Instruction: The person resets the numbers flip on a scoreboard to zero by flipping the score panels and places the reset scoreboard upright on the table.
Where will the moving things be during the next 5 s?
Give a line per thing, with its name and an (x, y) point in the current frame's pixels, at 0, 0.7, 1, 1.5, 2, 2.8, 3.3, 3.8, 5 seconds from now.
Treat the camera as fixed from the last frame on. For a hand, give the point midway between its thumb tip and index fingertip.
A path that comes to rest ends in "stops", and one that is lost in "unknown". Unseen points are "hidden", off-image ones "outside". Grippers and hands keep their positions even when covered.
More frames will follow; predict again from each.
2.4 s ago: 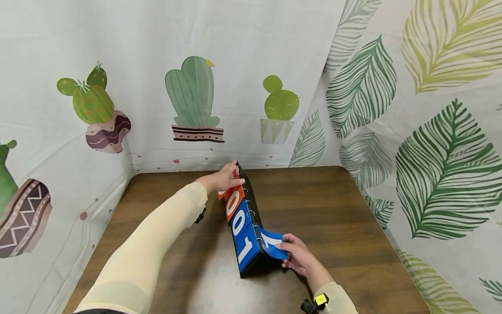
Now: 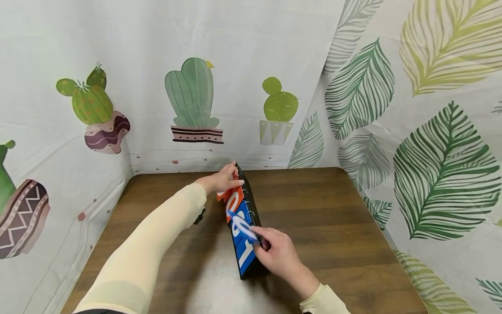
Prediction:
left hand: (234, 179) (234, 179) (234, 179) (234, 179) (235, 175) (232, 161) (222, 164) (204, 179) (194, 200)
right hand: (248, 237) (246, 244) (243, 247) (240, 255) (257, 238) (256, 249) (274, 238) (294, 216) (296, 197)

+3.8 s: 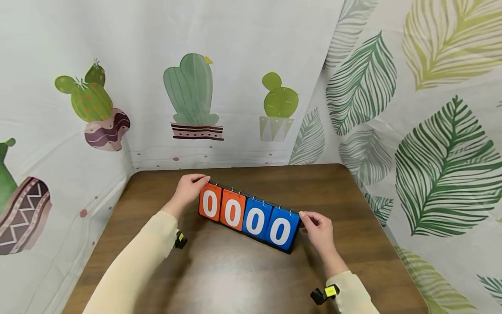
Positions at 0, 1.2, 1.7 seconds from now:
left hand: (204, 176) (194, 197) (194, 198)
right hand: (294, 213) (296, 194) (296, 195)

